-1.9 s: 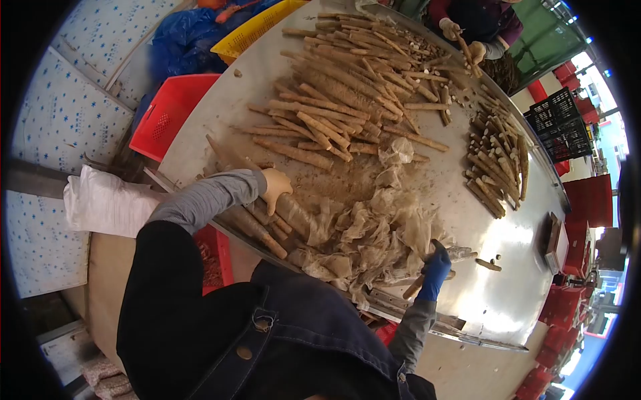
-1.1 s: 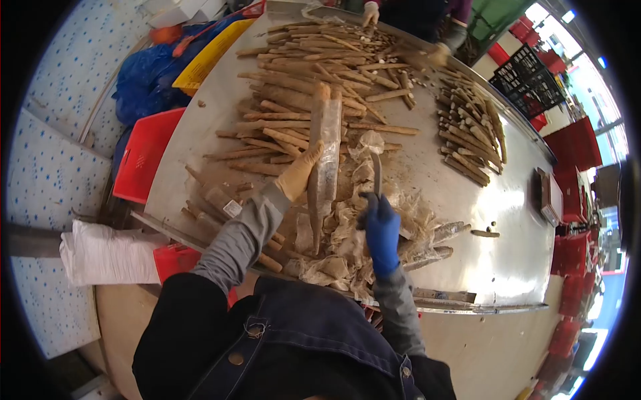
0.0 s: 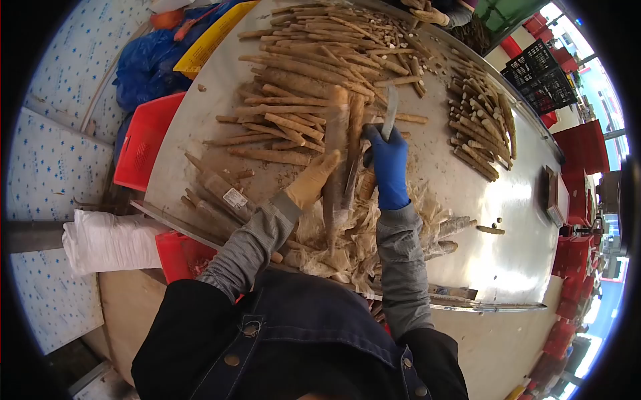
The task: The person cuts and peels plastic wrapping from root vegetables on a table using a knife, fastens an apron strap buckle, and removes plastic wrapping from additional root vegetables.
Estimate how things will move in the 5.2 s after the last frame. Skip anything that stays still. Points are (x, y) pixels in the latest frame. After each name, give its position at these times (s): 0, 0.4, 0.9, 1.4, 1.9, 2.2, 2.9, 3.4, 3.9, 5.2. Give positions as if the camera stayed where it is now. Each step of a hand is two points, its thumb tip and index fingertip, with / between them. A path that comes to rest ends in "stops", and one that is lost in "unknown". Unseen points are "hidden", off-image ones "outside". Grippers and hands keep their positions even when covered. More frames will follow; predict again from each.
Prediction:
curved knife with wooden handle: (387, 130) (339, 183) (392, 217) (427, 221) (443, 205) (372, 169) (353, 162) (382, 158) (408, 145) (343, 236)
bundle of long brown roots: (343, 155) (328, 155) (305, 112) (300, 67) (300, 67) (300, 67) (300, 67) (300, 67) (300, 67) hidden
clear plastic wrapping: (340, 170) (344, 160) (371, 176) (411, 201) (406, 205) (406, 205) hidden hidden hidden hidden
bundle of long brown roots: (228, 194) (228, 194) (228, 194) (228, 194) (243, 190) (288, 137) (340, 170) (348, 174) (362, 172) (327, 185)
clear plastic wrapping with white label: (234, 198) (234, 198) (234, 198) (234, 198) (255, 190) (295, 128) (340, 188) (352, 181) (362, 193) (334, 193)
left hand: (338, 151)/(339, 154) (333, 160)/(326, 146) (294, 87)/(302, 89) (290, 68)/(289, 66) (249, 204)/(251, 182) (295, 104)/(314, 119) (336, 142)/(353, 148) (341, 131)/(353, 138) (370, 159)/(373, 152) (339, 147)/(334, 146)
right hand: (367, 127)/(367, 127) (356, 157)/(342, 162) (398, 202)/(392, 202) (420, 217)/(417, 217) (435, 209)/(429, 201) (361, 179)/(349, 171) (349, 167)/(350, 178) (372, 168)/(377, 156) (395, 149)/(398, 158) (338, 248)/(339, 248)

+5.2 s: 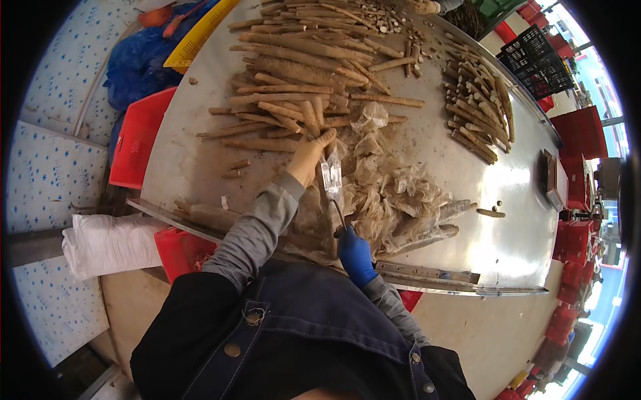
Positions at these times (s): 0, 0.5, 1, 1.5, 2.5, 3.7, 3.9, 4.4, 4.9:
curved knife with wooden handle: (343, 222) (343, 215) (355, 189) (369, 192) (360, 165) (431, 207) (436, 212) (378, 188) (395, 168)
bundle of long brown roots: (324, 170) (326, 168) (329, 171) (332, 175) (319, 181) (297, 58) (294, 60) hidden hidden
clear plastic wrapping with white label: (332, 178) (332, 174) (338, 179) (342, 190) (330, 194) (382, 157) stops
plastic-wrapped bundle of roots: (210, 217) (210, 217) (210, 217) (210, 217) (210, 217) (210, 217) (237, 219) (212, 195) (342, 162)
left hand: (335, 131)/(330, 131) (334, 128)/(327, 125) (342, 133)/(334, 129) (338, 130)/(333, 130) (325, 160)/(325, 151) (305, 76)/(305, 67) (246, 230)/(251, 212) (300, 125)/(298, 124) (341, 141)/(354, 151)
right hand: (338, 235)/(339, 234) (336, 223)/(340, 221) (355, 197)/(359, 196) (357, 187)/(364, 189) (342, 165)/(341, 173) (424, 199)/(425, 198) (433, 204)/(426, 201) (364, 183)/(368, 172) (392, 168)/(381, 166)

